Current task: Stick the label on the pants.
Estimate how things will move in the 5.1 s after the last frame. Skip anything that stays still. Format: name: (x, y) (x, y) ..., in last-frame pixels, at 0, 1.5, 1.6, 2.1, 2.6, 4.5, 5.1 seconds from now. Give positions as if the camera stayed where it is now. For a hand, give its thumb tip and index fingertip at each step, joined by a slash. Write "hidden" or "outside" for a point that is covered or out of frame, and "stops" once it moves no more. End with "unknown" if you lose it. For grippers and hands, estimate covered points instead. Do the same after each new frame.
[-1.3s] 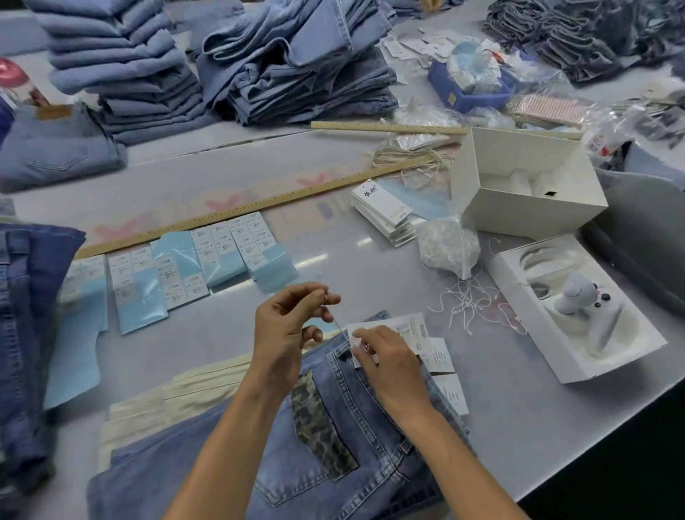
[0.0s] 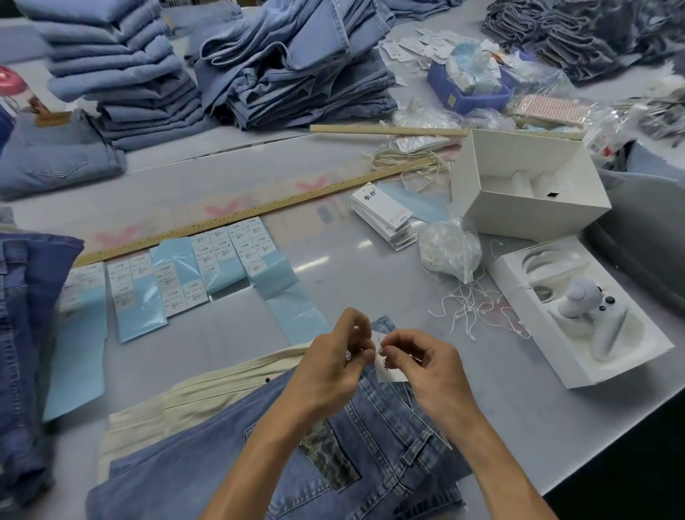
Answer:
white hang tag with string: (390, 365) (413, 365) (412, 360) (390, 367) (362, 303) stops
faded grey-green jeans: hidden hidden hidden outside outside (286, 474) (313, 450)
left hand: (371, 350)/(370, 334) (371, 350)/(364, 336) (374, 352)/(362, 342) (379, 364)/(346, 329) (316, 381)/(313, 370) (210, 507)/(203, 478) (311, 384)/(290, 343)
right hand: (382, 349)/(379, 342) (376, 352)/(374, 346) (376, 356)/(374, 350) (380, 344)/(380, 339) (375, 369)/(377, 334) (469, 404)/(440, 392) (378, 445)/(381, 395)

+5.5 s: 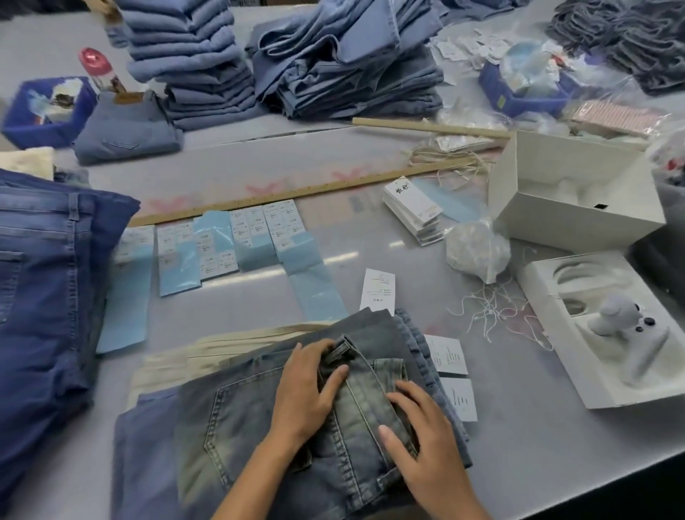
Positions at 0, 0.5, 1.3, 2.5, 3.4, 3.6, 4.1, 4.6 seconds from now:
faded grey-green jeans: (316, 418) (318, 416) (324, 425) (327, 434) (329, 423) (328, 425) (316, 432) (318, 427)
left hand: (345, 363)/(335, 340) (321, 357)/(318, 359) (356, 400)/(352, 387) (282, 394)/(294, 368) (344, 414)/(326, 431) (322, 404)/(316, 414) (377, 378)/(355, 366) (361, 363)/(357, 376)
right hand: (379, 426)/(384, 391) (383, 440)/(367, 444) (376, 497)/(370, 500) (402, 487)/(388, 465) (406, 503)/(400, 502) (401, 499)/(396, 502) (377, 418)/(374, 415) (364, 392)/(363, 395)

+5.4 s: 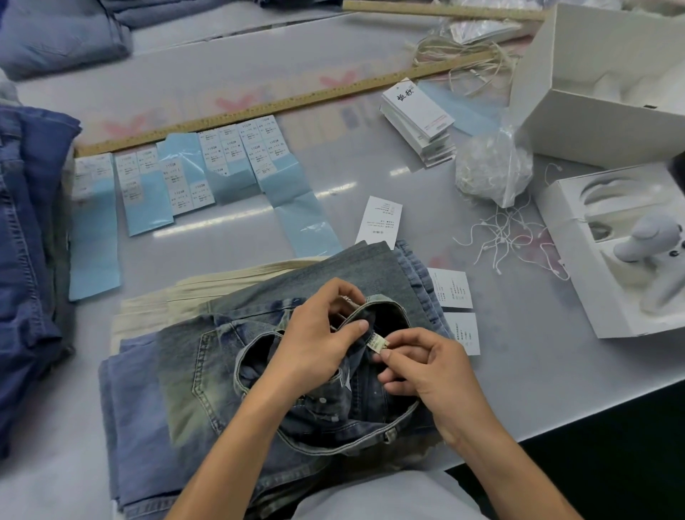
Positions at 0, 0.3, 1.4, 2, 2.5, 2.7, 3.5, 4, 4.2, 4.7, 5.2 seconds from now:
faded grey-green jeans: (305, 370) (304, 368) (300, 366) (304, 339) stops
small printed sticker label: (217, 164) (217, 164) (217, 164) (217, 164) (217, 164) (217, 164) (217, 164) (217, 164) (217, 164) (217, 164) (218, 178)
white tag string: hidden hidden hidden hidden (464, 238) (460, 230) (299, 152) (276, 173) (267, 181) (249, 198) hidden
left hand: (365, 321)/(363, 305) (361, 317)/(362, 295) (375, 347)/(386, 314) (380, 303)/(384, 294) (379, 299)/(383, 299) (379, 300)/(384, 299) (166, 235)/(164, 216) (132, 245)/(116, 225) (133, 249)/(119, 228) (208, 225)/(211, 204) (200, 187)/(202, 170)
right hand: (379, 352)/(381, 345) (380, 355)/(385, 348) (416, 347)/(417, 345) (460, 279)/(450, 269) (463, 242)/(462, 245) (464, 231)/(462, 236) (303, 162)/(297, 154) (166, 195)/(163, 197) (177, 206)/(173, 207) (241, 202)/(239, 193) (235, 213)/(233, 204)

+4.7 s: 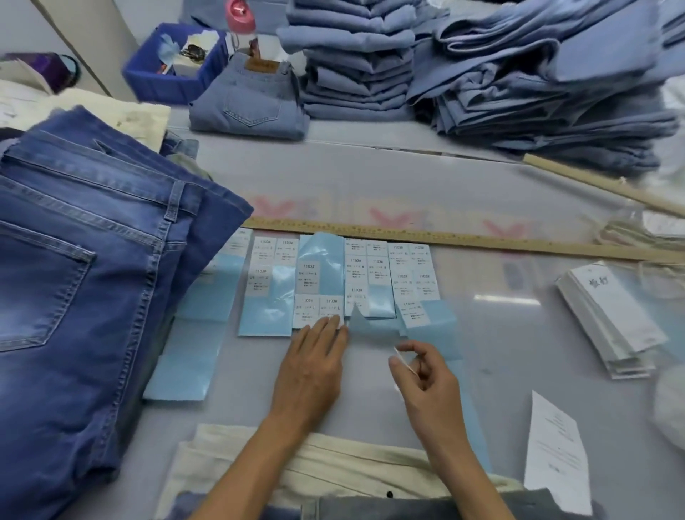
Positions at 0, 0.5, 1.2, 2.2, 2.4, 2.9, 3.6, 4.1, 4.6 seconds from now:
small printed sticker label: (356, 296) (356, 301) (356, 286) outside outside outside outside outside outside
white hang tag with black characters: (619, 307) (619, 307) (619, 307) (619, 307) (619, 307) (622, 300) (644, 297) outside outside
white tag string: (405, 361) hidden hidden hidden outside outside outside outside outside
left hand: (327, 353)/(338, 327) (341, 314)/(350, 294) (355, 283)/(351, 288) outside outside (669, 356)/(657, 341) (681, 308)/(666, 306) outside outside
right hand: (391, 360)/(395, 351) (369, 359)/(364, 340) (380, 329)/(376, 305) outside outside outside outside outside outside

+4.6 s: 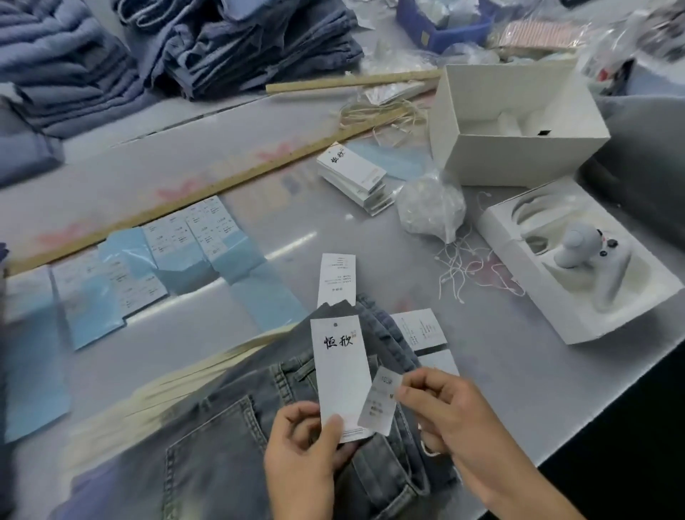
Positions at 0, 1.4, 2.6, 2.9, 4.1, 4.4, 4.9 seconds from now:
small printed sticker label: (380, 401) (346, 391) (346, 415) (358, 416) (338, 378) (356, 384) (394, 396)
white hang tag with black characters: (342, 375) (341, 383) (346, 406) (356, 411) (340, 368) (358, 376) (398, 391)
white tag string: (428, 448) (382, 367) (361, 351) (366, 347) (273, 333) (339, 304) (411, 325)
left hand: (337, 422)/(320, 414) (343, 414)/(326, 370) (331, 383)/(328, 352) (343, 387)/(336, 349) (254, 328)/(257, 330) (326, 303)/(326, 300) (315, 351)/(305, 342)
right hand: (390, 392)/(391, 400) (345, 366)/(358, 344) (337, 352)/(339, 351) (342, 346)/(342, 344) (360, 323)/(360, 294) (342, 325)/(336, 294) (413, 304)/(407, 293)

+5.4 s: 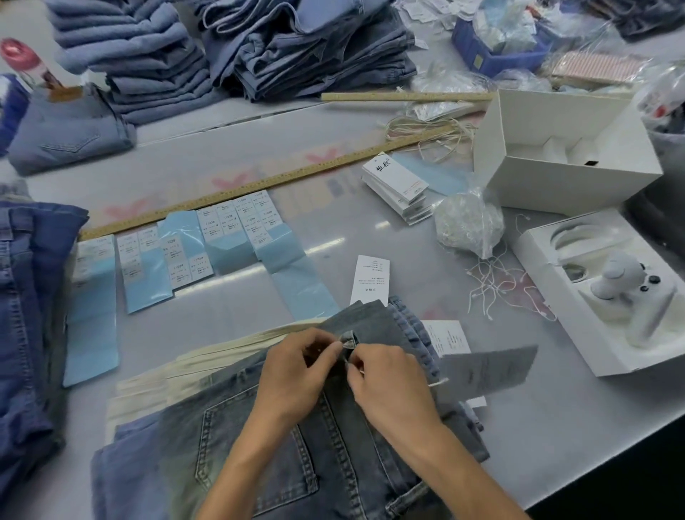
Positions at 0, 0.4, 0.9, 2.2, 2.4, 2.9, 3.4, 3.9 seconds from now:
small printed sticker label: (492, 371) hidden hidden (382, 424) (369, 424) hidden hidden hidden
white hang tag with black characters: (487, 372) (440, 376) (436, 375) (377, 419) (366, 419) (388, 420) (364, 397) (388, 413)
white tag string: (351, 363) (357, 365) (337, 354) (302, 323) (305, 327) (337, 352) (346, 362) (363, 376)
left hand: (337, 343)/(342, 350) (317, 346)/(328, 343) (318, 343)/(323, 344) (259, 301)/(261, 296) (275, 303)/(276, 296) (330, 339)/(326, 326) (347, 341)/(343, 326) (360, 372)/(355, 355)
right hand: (346, 355)/(351, 365) (334, 351)/(333, 352) (336, 357)/(334, 349) (371, 375)/(366, 353) (351, 375)/(349, 343) (350, 357)/(344, 352) (365, 385)/(365, 391) (369, 377)/(362, 369)

